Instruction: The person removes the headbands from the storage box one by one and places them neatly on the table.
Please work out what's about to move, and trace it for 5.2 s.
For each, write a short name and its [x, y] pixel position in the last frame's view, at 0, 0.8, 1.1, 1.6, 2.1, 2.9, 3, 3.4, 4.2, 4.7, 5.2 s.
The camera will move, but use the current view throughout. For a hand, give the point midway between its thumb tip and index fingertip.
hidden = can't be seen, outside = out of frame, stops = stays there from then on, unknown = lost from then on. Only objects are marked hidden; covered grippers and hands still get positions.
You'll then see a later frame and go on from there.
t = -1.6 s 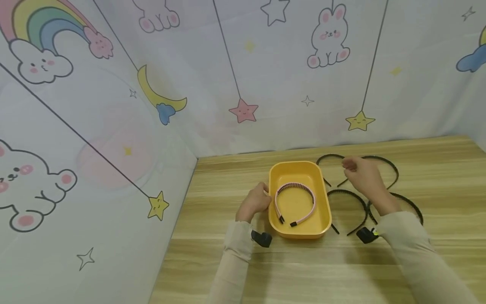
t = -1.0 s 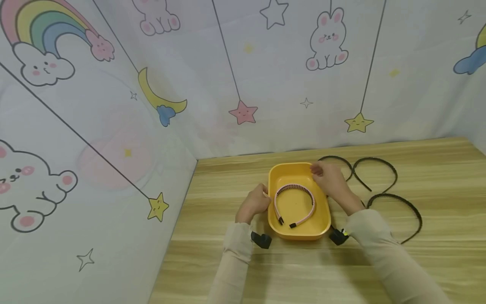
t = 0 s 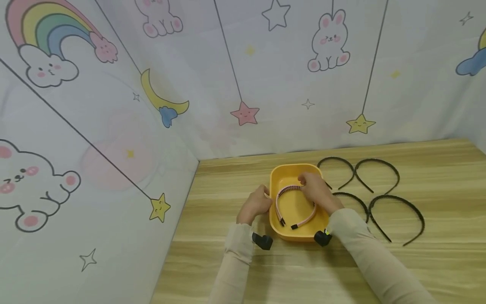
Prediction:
pink headband with black tips: [295, 206] [296, 207] [296, 204] [303, 201] [317, 201] [344, 223] [348, 228] [360, 244] [361, 271] stops
right hand: [295, 182] [296, 184] [298, 179] [304, 174] [316, 174] [343, 195] [345, 199] [356, 212] [355, 239] stops

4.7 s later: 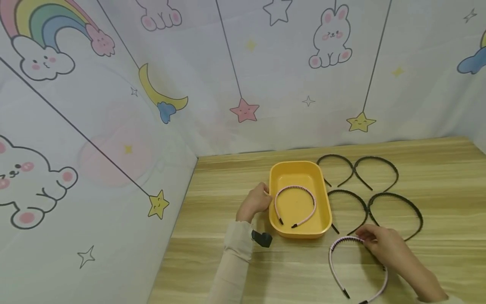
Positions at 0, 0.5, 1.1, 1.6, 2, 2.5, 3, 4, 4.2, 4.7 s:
pink headband with black tips: [295, 206] [295, 206] [295, 206] [295, 206] [295, 206] [295, 206] [296, 207] [299, 197] [304, 198] [321, 210]
right hand: [353, 237] [352, 233] [322, 195] [301, 179] [293, 176] [292, 179] [294, 182] [292, 169] [295, 170] [311, 179]

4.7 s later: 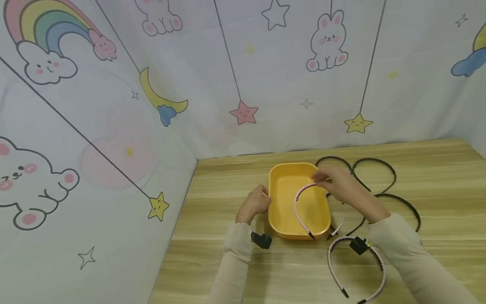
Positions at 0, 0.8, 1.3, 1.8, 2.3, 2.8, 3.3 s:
pink headband with black tips: [320, 210] [368, 244] [387, 260] [414, 271] [423, 279] stops
right hand: [309, 180] [351, 210] [366, 222] [389, 232] [399, 243] stops

